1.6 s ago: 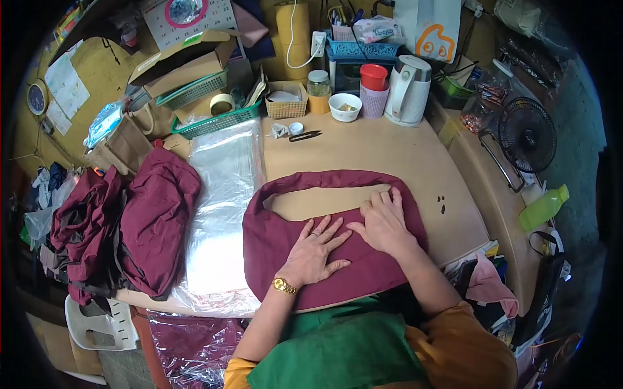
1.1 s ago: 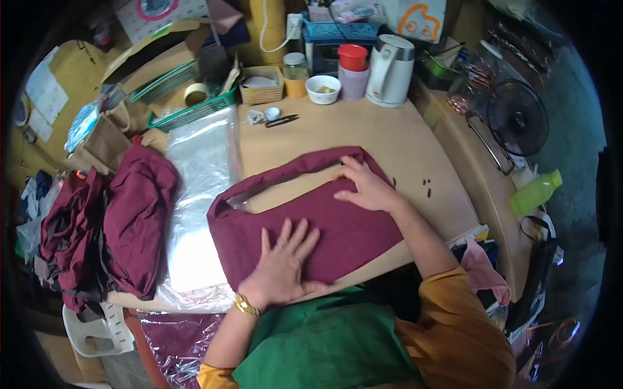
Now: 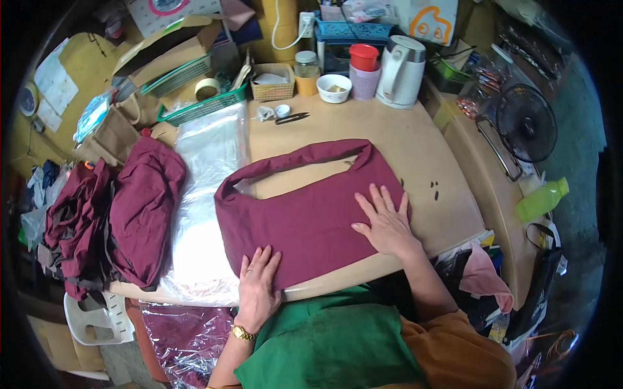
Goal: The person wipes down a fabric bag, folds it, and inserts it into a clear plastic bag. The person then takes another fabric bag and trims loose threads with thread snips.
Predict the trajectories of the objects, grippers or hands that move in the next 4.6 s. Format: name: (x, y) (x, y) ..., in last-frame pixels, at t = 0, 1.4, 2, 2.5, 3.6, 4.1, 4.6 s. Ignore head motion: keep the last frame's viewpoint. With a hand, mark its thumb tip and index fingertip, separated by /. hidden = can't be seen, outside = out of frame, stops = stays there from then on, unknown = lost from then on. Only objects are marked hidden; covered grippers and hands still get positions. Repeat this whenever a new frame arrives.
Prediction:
maroon fabric shoulder bag: (311, 229) (299, 213) stops
left hand: (278, 288)/(278, 253) (279, 241)/(262, 217) (165, 277)/(161, 279) (211, 255)/(186, 229) (206, 246)/(200, 244) (183, 231)/(186, 233) (184, 260)/(167, 244)
right hand: (356, 225)/(360, 196) (324, 214)/(326, 184) (191, 260)/(188, 250) (181, 309)/(174, 302) (282, 238)/(282, 204) (266, 251)/(261, 234) (192, 255)/(171, 227)

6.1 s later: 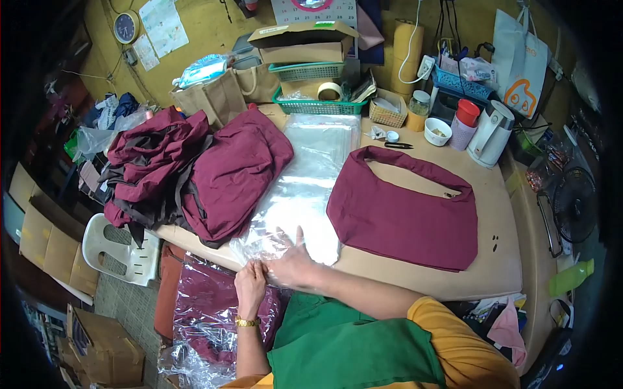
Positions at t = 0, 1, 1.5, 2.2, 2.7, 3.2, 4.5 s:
maroon fabric shoulder bag: (402, 222) (402, 222) (402, 222) (407, 208) (386, 223) stops
clear plastic bag: (287, 222) (156, 356) (292, 306) (358, 278) (348, 290) (351, 289) (357, 291)
left hand: (255, 261)/(260, 270) (79, 357)/(74, 358) (383, 271)/(369, 255) (354, 222)/(347, 205) (349, 253)/(341, 219) (375, 265)/(363, 261) (366, 256)/(356, 264)
right hand: (265, 269)/(264, 264) (264, 266)/(269, 262) (358, 262)/(357, 262) (406, 227)/(407, 230) (383, 260)/(379, 247) (396, 244)/(398, 236) (400, 229)/(398, 228)

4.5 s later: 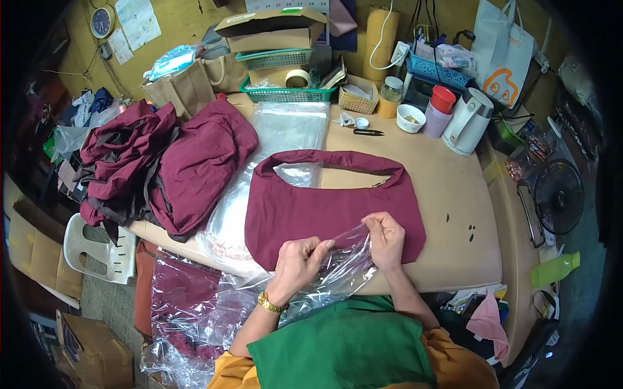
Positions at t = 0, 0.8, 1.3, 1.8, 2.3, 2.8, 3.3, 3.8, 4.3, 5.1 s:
maroon fabric shoulder bag: (333, 216) (333, 216) (333, 216) (333, 216) (333, 216) (333, 216) (333, 216) (333, 216) (333, 216) (358, 218)
clear plastic bag: (321, 284) (355, 285) (356, 274) (314, 276) (318, 261) (347, 269) (340, 251) (324, 240) (331, 205) (304, 153)
left hand: (329, 248)/(319, 256) (302, 324)/(310, 315) (298, 286)/(300, 283) (220, 221)/(235, 226) (219, 233)/(240, 244) (277, 289)/(280, 281) (277, 279)/(277, 271) (245, 252)/(249, 254) (209, 206)/(208, 194) (342, 224)/(320, 204)
right hand: (365, 219)/(363, 219) (455, 196)/(452, 197) (451, 209)/(442, 215) (406, 256)/(410, 259) (405, 250)/(398, 256) (441, 221)/(430, 234) (432, 219)/(424, 223) (438, 206)/(424, 231) (463, 171)/(447, 170) (394, 246)/(397, 224)

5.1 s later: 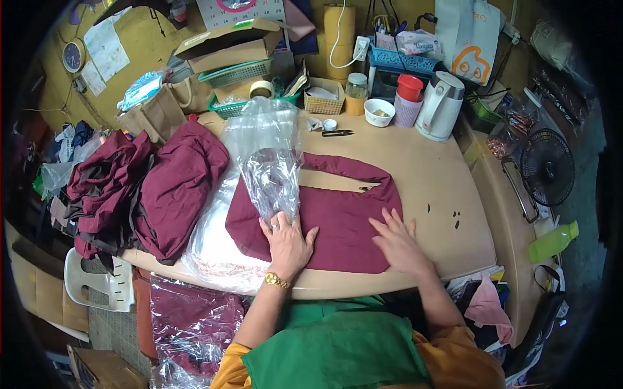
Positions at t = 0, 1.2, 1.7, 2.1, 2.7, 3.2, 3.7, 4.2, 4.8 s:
maroon fabric shoulder bag: (326, 224) (353, 251) (355, 242) (414, 198) (385, 164) (405, 178) (395, 181) (388, 193) (319, 273)
clear plastic bag: (270, 165) (406, 180) (229, 207) (284, 196) (265, 202) (306, 196) (278, 196) (281, 216) (252, 198)
left hand: (316, 230)/(292, 213) (322, 283)/(330, 259) (162, 233)/(156, 221) (281, 277)/(280, 255) (250, 196)/(256, 188) (289, 232)/(281, 229) (286, 238)/(276, 237) (273, 220)/(277, 212) (236, 198)/(246, 207)
right hand: (373, 245)/(374, 223) (342, 219)/(339, 215) (350, 219)/(346, 213) (431, 172)/(427, 167) (427, 142)/(423, 138) (445, 168)/(441, 157) (447, 177)/(445, 165) (435, 202)/(439, 190) (334, 252)/(337, 244)

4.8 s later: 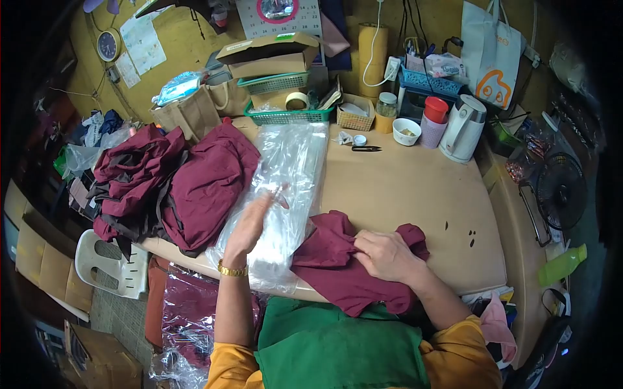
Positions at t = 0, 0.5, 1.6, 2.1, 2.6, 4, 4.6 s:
maroon fabric shoulder bag: (346, 270) (411, 247) (423, 211) (362, 230) (357, 275) (360, 271) (356, 237)
clear plastic bag: (287, 199) (318, 230) (325, 226) (316, 284) (309, 225) (338, 200) (367, 215)
left hand: (273, 197)/(280, 207) (301, 223)/(322, 220) (317, 238)/(315, 239) (331, 240)/(329, 238) (300, 225)/(306, 213) (364, 227)/(373, 202) (327, 234)/(310, 217)
right hand: (359, 255)/(362, 248) (436, 239)/(441, 232) (458, 211)/(462, 209) (398, 231)/(400, 223) (379, 266)/(370, 252) (344, 226)/(333, 202) (349, 200)/(345, 177)

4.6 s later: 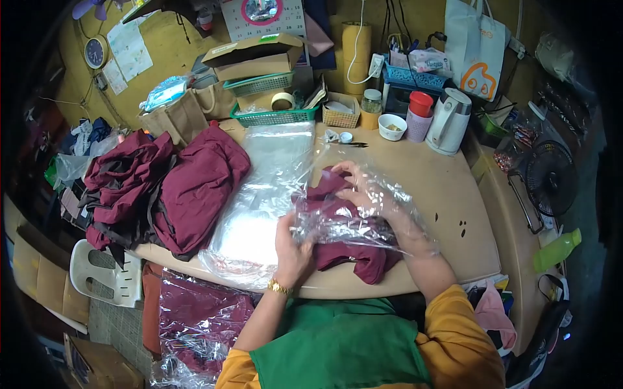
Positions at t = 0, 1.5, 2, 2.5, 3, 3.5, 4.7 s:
maroon fabric shoulder bag: (346, 231) (364, 213) (373, 228) (365, 226) (369, 214) (380, 201) (343, 206)
clear plastic bag: (355, 209) (373, 226) (386, 231) (379, 228) (377, 228) (384, 217) (350, 226)
left hand: (317, 230)/(299, 214) (422, 237)/(419, 234) (391, 288)/(399, 248) (370, 302)/(376, 265) (285, 241)/(263, 220) (381, 285)/(389, 274) (275, 214)/(257, 201)
right hand: (337, 196)/(332, 173) (324, 233)/(315, 203) (346, 210)/(349, 189) (340, 195)/(346, 170) (317, 261)/(303, 228) (320, 215)/(316, 200) (283, 218)/(281, 207)

